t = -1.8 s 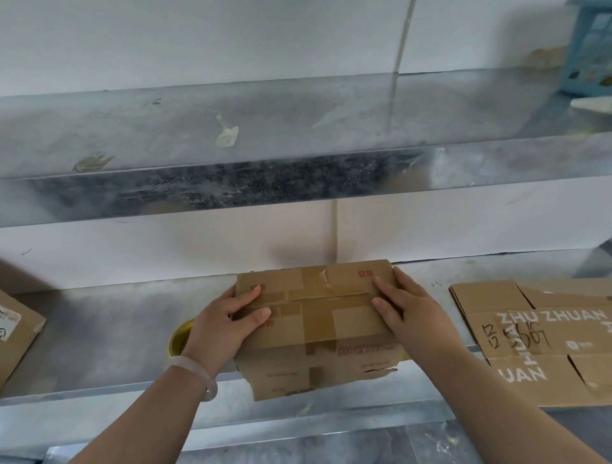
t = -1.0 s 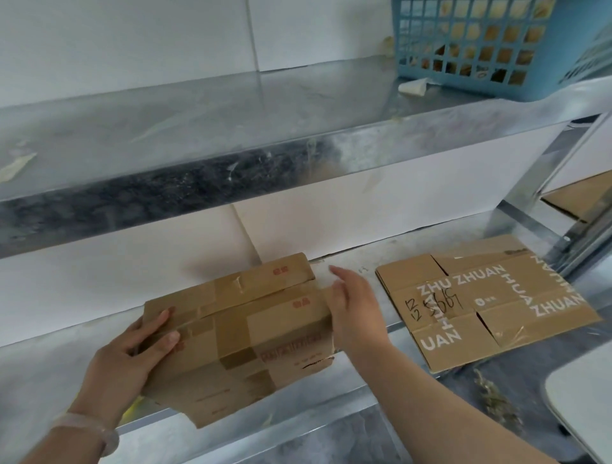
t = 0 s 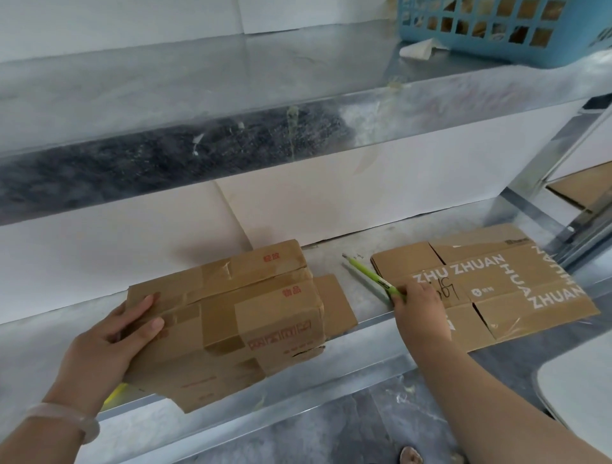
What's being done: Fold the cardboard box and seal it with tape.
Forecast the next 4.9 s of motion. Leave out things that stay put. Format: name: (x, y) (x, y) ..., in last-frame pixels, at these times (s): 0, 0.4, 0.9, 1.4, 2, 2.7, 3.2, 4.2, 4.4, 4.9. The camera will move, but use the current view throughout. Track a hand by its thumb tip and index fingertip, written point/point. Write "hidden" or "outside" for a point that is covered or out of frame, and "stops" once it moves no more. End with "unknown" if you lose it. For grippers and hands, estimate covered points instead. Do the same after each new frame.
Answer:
brown cardboard box with red print: (232, 323) (245, 318) (253, 312) (255, 311) (254, 321) stops
yellow tape roll: (114, 394) (114, 394) (114, 394) (73, 315) (212, 282) (233, 277) (241, 270) (231, 270) (244, 267) (254, 264)
green utility knife: (375, 278) (359, 262) (369, 268) stops
left hand: (158, 325)/(152, 296) (173, 319)/(165, 290) (132, 328)/(135, 299) (72, 320)/(96, 309) (220, 255)/(227, 265) (258, 249)/(243, 268) (224, 261)/(228, 276) (236, 251)/(227, 258) (261, 251)/(240, 259) (270, 252)/(253, 249)
right hand: (398, 291)/(397, 290) (359, 261)/(363, 242) (216, 324)/(225, 271) (211, 325)/(222, 271) (252, 247)/(240, 264) (271, 228)/(278, 247) (282, 248)/(284, 256) (310, 245)/(314, 247) (339, 238)/(343, 242) (322, 266)/(329, 274)

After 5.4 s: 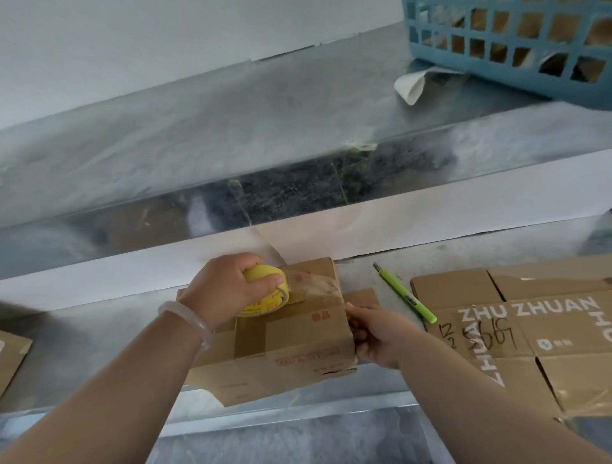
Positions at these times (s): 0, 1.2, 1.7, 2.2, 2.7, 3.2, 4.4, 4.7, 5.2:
brown cardboard box with red print: (277, 333) (261, 338) (258, 337) (260, 334) (261, 333) (259, 332) (266, 327) (264, 328) (258, 332)
yellow tape roll: (261, 291) (178, 313) (119, 334) (98, 334) (138, 351) (145, 347) (137, 351) (116, 365) (141, 359)
left hand: (280, 277)/(270, 274) (209, 310)/(196, 299) (140, 316)/(142, 315) (124, 317)/(112, 329) (170, 332)/(155, 344) (172, 328)/(158, 340) (165, 356)/(173, 330) (146, 348)/(143, 332) (169, 349)/(159, 348)
right hand: (343, 308)/(344, 318) (279, 327)/(292, 271) (272, 331)/(288, 271) (271, 330)/(285, 272) (276, 316)/(284, 268) (182, 352)/(204, 292) (168, 369)/(182, 311) (162, 372)/(177, 310) (179, 339)/(187, 293)

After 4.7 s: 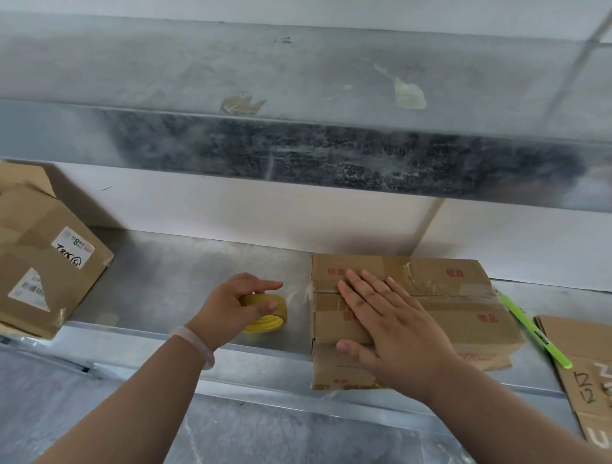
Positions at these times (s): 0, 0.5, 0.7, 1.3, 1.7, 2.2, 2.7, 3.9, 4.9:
brown cardboard box with red print: (406, 320) (396, 322) (395, 322) (395, 322) (395, 322) (395, 322) (395, 322) (400, 322) (393, 317)
yellow tape roll: (262, 313) (279, 314) (285, 319) (280, 333) (269, 332) (265, 322) (261, 322) (244, 299) (244, 299)
green utility knife: (534, 329) (534, 329) (534, 329) (539, 314) (412, 332) (278, 318) (281, 308) (528, 317) (537, 343)
left hand: (275, 303)/(281, 286) (292, 310)/(297, 308) (292, 311)/(303, 310) (293, 313)/(303, 316) (283, 313)/(283, 317) (279, 307)/(282, 307) (277, 305)/(274, 308) (319, 297)/(304, 262) (359, 273)/(314, 244)
right hand: (339, 337)/(342, 276) (377, 310)/(367, 262) (545, 274)/(529, 258) (561, 340)/(545, 347) (412, 380)/(398, 352) (292, 380)/(288, 305) (296, 352)/(293, 295) (534, 344)/(521, 316) (417, 337)/(409, 281)

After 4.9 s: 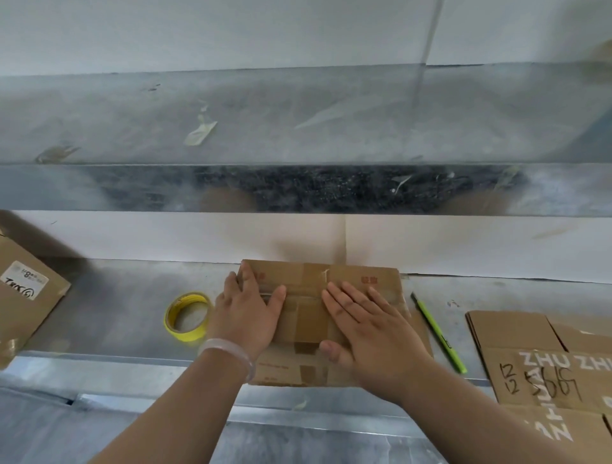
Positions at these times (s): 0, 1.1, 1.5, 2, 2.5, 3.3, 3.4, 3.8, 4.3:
brown cardboard box with red print: (320, 320) (316, 324) (304, 318) (299, 356) (291, 360) (309, 312) (309, 311) (296, 311) (306, 317)
yellow tape roll: (189, 317) (189, 317) (189, 317) (189, 317) (189, 317) (189, 317) (189, 317) (187, 321) (155, 294)
left hand: (279, 282)/(241, 257) (260, 289)/(222, 267) (239, 308)/(201, 291) (312, 298)/(309, 253) (253, 330)/(241, 271) (228, 342)/(227, 294) (200, 328)/(200, 301) (191, 330)/(200, 319) (162, 327)/(184, 299)
right hand: (320, 337)/(322, 285) (383, 322)/(390, 298) (396, 312)/(388, 273) (370, 329)/(358, 278) (348, 345)/(363, 283) (329, 351)/(344, 295) (321, 345)/(342, 292) (274, 358)/(302, 289) (175, 309)/(194, 279)

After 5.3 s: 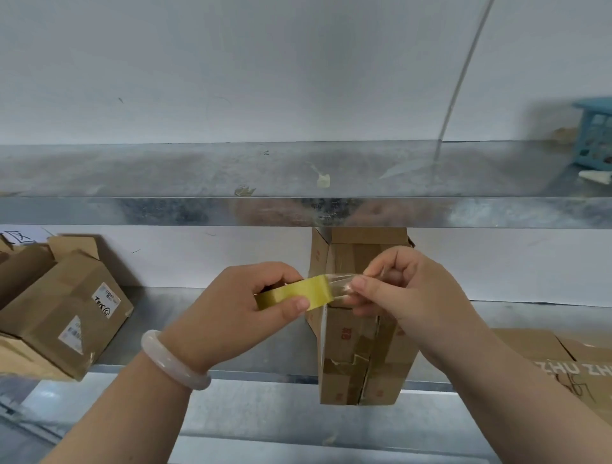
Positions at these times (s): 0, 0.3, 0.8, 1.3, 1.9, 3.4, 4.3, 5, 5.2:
brown cardboard box with red print: (365, 320) (365, 320) (365, 320) (365, 320) (365, 320) (367, 306) (361, 306) (365, 306) (367, 309)
yellow tape roll: (295, 295) (283, 299) (288, 298) (306, 298) (310, 298) (302, 304) (286, 300) (294, 302) (295, 304)
left hand: (313, 298)/(306, 298) (296, 290)/(273, 307) (317, 303)/(276, 312) (337, 309)/(293, 309) (338, 309)/(297, 311) (323, 312)/(327, 288) (299, 315)/(310, 284) (310, 316)/(318, 282) (313, 320)/(320, 292)
right hand: (348, 283)/(360, 277) (365, 267)/(375, 265) (437, 287)/(445, 291) (436, 307)/(440, 318) (431, 312)/(438, 335) (352, 311)/(338, 288) (343, 307)/(339, 288) (327, 287)/(334, 281) (334, 290)/(339, 275)

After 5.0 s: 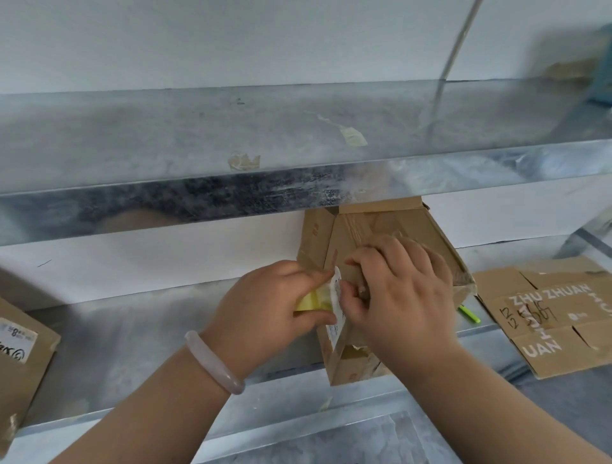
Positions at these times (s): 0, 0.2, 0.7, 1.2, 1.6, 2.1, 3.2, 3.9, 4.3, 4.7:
brown cardboard box with red print: (378, 282) (378, 285) (377, 286) (382, 279) (389, 286) (389, 286) (389, 286) (389, 286) (389, 286) (399, 287)
yellow tape roll: (312, 300) (314, 302) (305, 305) (314, 309) (317, 317) (315, 317) (298, 316) (295, 337) (293, 349) (293, 349)
green utility knife: (469, 314) (469, 314) (469, 314) (469, 314) (469, 314) (478, 282) (325, 325) (371, 349) (568, 352) (457, 298)
left hand: (338, 314)/(333, 268) (343, 318)/(338, 280) (330, 318)/(327, 283) (330, 303)/(337, 298) (321, 308)/(347, 301) (316, 303)/(331, 285) (306, 308)/(306, 310) (274, 312)/(276, 312) (288, 330)/(282, 307) (378, 302)/(362, 265)
right hand: (350, 274)/(356, 265) (357, 276)/(359, 257) (351, 276)/(352, 260) (358, 289)/(363, 249) (465, 286)/(463, 275) (474, 303)/(467, 305) (355, 362)/(338, 292) (390, 380)/(363, 325) (518, 360)/(513, 314) (470, 320)/(449, 293)

